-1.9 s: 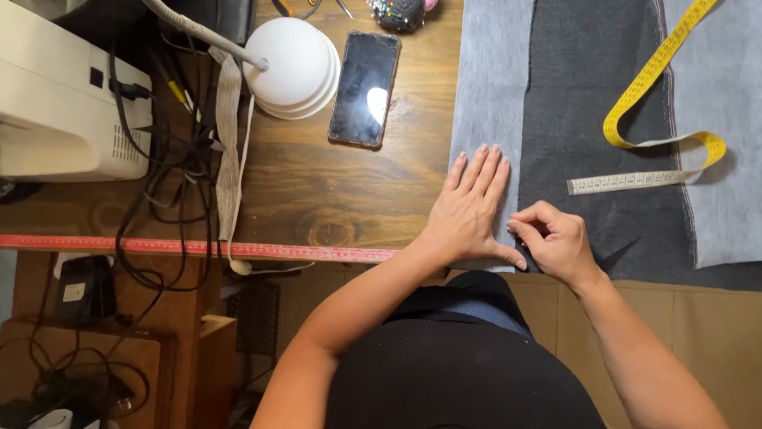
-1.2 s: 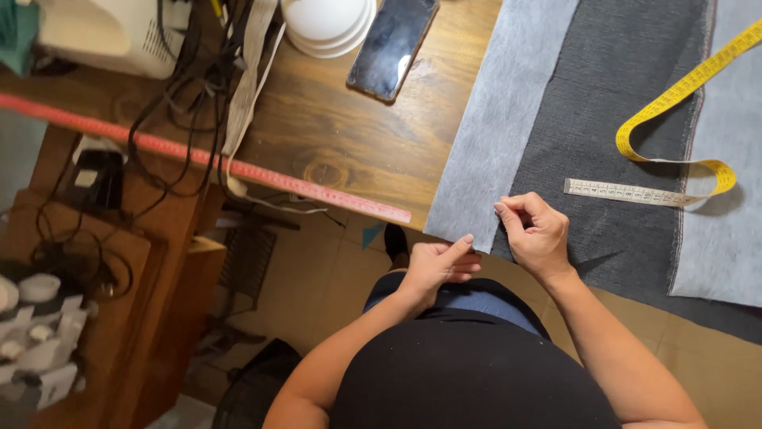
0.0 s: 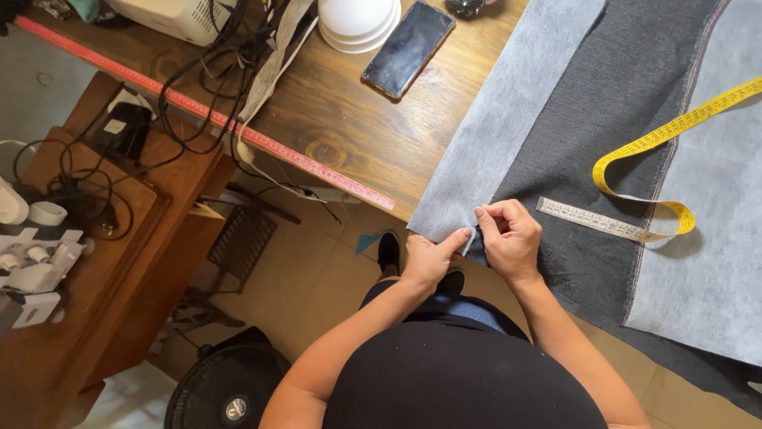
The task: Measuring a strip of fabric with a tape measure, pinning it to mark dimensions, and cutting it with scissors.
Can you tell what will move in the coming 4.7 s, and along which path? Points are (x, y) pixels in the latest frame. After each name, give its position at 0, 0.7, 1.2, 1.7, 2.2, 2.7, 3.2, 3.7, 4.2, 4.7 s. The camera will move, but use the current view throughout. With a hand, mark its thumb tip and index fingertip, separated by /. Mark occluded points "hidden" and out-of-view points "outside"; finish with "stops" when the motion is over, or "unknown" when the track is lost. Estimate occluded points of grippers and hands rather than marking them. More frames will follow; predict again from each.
dark denim fabric with light grey backing: (589, 179) (585, 176) (585, 174) (585, 175) (584, 175) (582, 177) (579, 172) (580, 171) (587, 155) (587, 155)
sewing pin: (476, 214) (466, 226) (466, 220) (470, 219) (469, 215) (465, 215) (461, 214) (452, 221) stops
left hand: (469, 231)/(454, 238) (465, 233)/(451, 241) (464, 235)/(453, 239) (464, 242)/(456, 247) (464, 237)/(461, 236) (462, 239)/(461, 242) (458, 234)/(458, 238) (398, 221)/(391, 236) (477, 215)/(483, 168) (457, 196)/(450, 174)
right hand: (478, 206)/(482, 210) (468, 218)/(473, 227) (478, 219)/(474, 223) (477, 213)/(474, 220) (474, 211)/(475, 211) (469, 208)/(472, 213) (464, 209)/(467, 214) (467, 233)/(470, 223) (564, 229)/(578, 224) (468, 162)/(471, 161)

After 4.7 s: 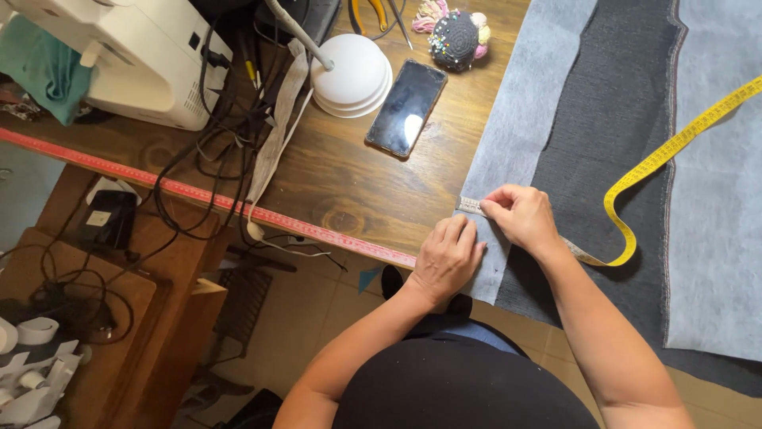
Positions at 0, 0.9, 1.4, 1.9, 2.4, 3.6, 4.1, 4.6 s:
yellow and white tape measure: (621, 186) (623, 179) (627, 174) (631, 171) (629, 172) (634, 178) (644, 145) (644, 145)
dark denim fabric with light grey backing: (595, 179) (595, 179) (595, 179) (595, 179) (595, 179) (594, 177) (599, 176) (598, 163)
left hand: (485, 243)/(473, 222) (490, 238)/(472, 210) (483, 247)/(491, 215) (476, 247)/(496, 218) (478, 248)/(501, 222) (463, 201)/(457, 205) (464, 210)/(471, 201) (506, 248)/(470, 204)
right hand: (484, 205)/(487, 203) (485, 208)/(488, 204) (532, 228)/(535, 217) (531, 227)/(534, 218) (531, 228)/(531, 216) (575, 215)/(563, 214) (668, 340)/(656, 348) unknown

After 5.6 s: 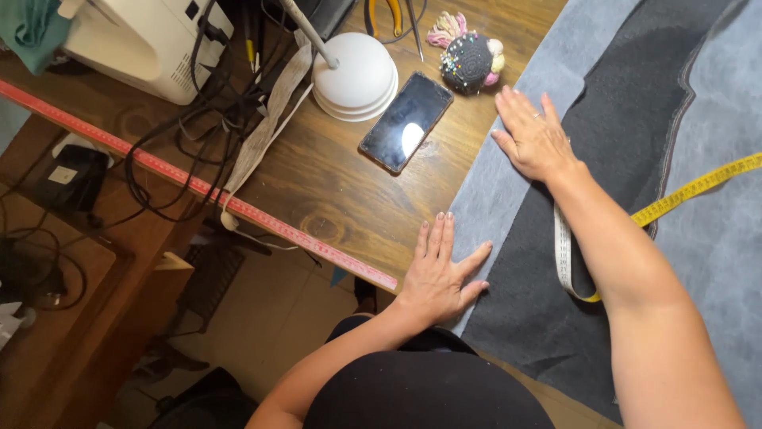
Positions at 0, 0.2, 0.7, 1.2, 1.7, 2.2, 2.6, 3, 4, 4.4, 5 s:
yellow and white tape measure: (646, 216) (646, 216) (580, 271) (573, 274) (578, 262) (586, 260) (589, 257) (594, 251) (630, 231) stops
left hand: (489, 288)/(488, 244) (487, 288)/(489, 246) (485, 289)/(486, 247) (486, 291)/(481, 242) (483, 287)/(464, 236) (485, 290)/(450, 227) (486, 289)/(450, 227) (485, 290)/(449, 228) (487, 293)/(451, 228) (489, 292)/(461, 231) (486, 290)/(493, 248)
right hand: (496, 135)/(500, 99) (536, 190)/(578, 162) (498, 232)/(496, 213) (485, 228)/(482, 225) (478, 236)/(484, 237) (480, 240)/(490, 243) (478, 241)/(488, 243) (505, 252)/(511, 248) (468, 252)/(457, 221) (487, 158)/(479, 131) (456, 60)/(467, 46)

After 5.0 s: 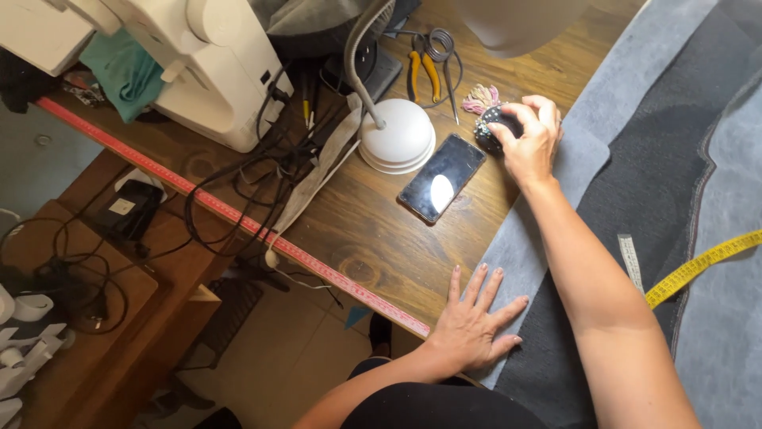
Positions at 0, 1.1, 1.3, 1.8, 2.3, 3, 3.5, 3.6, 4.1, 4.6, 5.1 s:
yellow and white tape measure: (667, 286) (667, 286) (667, 286) (667, 286) (667, 286) (667, 286) (667, 286) (667, 286) (681, 270) (697, 248) (665, 244)
dark denim fabric with light grey backing: (625, 214) (625, 214) (619, 284) (617, 282) (624, 258) (629, 253) (631, 244) stops
left hand: (521, 341)/(527, 299) (519, 305)/(493, 235) (524, 288)/(503, 266) (532, 289)/(520, 264) (526, 292)/(523, 264) (525, 288)/(513, 253) (518, 324)/(519, 278) (516, 326)/(517, 280) (578, 263)/(595, 224) (600, 129)/(604, 109) (528, 276)/(525, 228)
right hand: (493, 124)/(503, 113) (538, 274)/(545, 280) (537, 277)/(545, 282) (537, 275)/(542, 280) (540, 270)/(543, 269) (522, 302)/(538, 272) (528, 327)/(537, 307) (553, 309)/(561, 297) (603, 275)/(619, 277) (610, 270)/(608, 267) (555, 219)/(555, 224)

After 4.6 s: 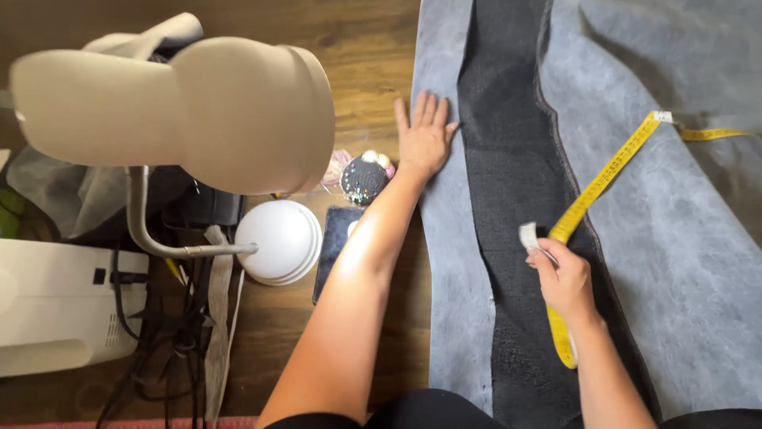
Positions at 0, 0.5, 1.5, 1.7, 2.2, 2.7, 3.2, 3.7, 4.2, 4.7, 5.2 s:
yellow and white tape measure: (583, 203) (557, 218) (558, 225) (562, 219) (567, 215) (567, 243) (586, 214) stops
sewing pin: hidden hidden hidden hidden hidden hidden hidden hidden hidden (449, 205) (464, 226)
left hand: (454, 126)/(447, 104) (469, 303)/(442, 257) (469, 268)/(436, 235) (467, 267)/(438, 234) (466, 268)/(454, 233) (467, 272)/(458, 235) (468, 274)/(461, 244) stops
right hand: (532, 249)/(529, 247) (464, 229)/(467, 232) (443, 230)/(448, 230) (462, 231)/(469, 226) (480, 232)/(483, 228) (527, 205)/(531, 193) (421, 224)/(404, 203) (409, 151)/(397, 127) (367, 182)/(360, 169) (450, 187)/(458, 186) (468, 219)/(471, 218)

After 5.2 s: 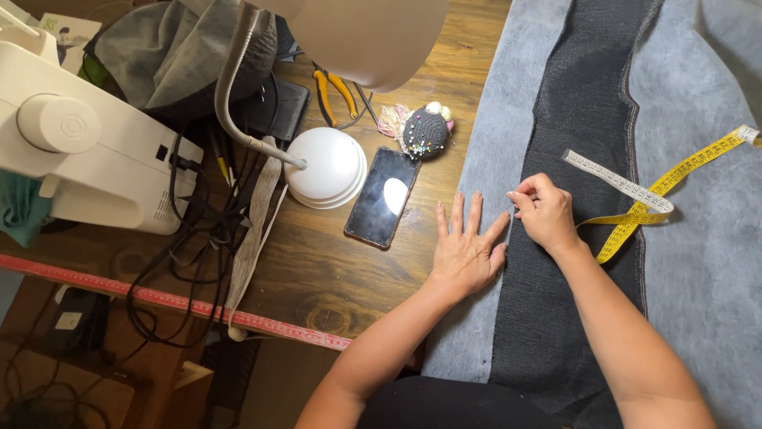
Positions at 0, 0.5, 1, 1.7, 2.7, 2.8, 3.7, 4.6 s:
dark denim fabric with light grey backing: (595, 197) (595, 197) (603, 201) (611, 199) (615, 216) stops
sewing pin: (510, 197) (507, 196) (511, 193) (514, 194) (511, 216) (511, 216) hidden hidden
left hand: (505, 248)/(506, 216) (505, 247)/(500, 220) (506, 204)/(474, 178) (521, 217)/(501, 188) (479, 217)/(453, 188) (474, 230)/(458, 199) (460, 390)/(481, 371) (547, 281)/(563, 256)
right hand: (513, 193)/(518, 193) (510, 195)/(513, 190) (513, 192)/(518, 187) (512, 191)/(518, 187) (514, 225)/(515, 208) (506, 242)/(512, 220) (512, 267)/(503, 244) (526, 314)/(513, 279)

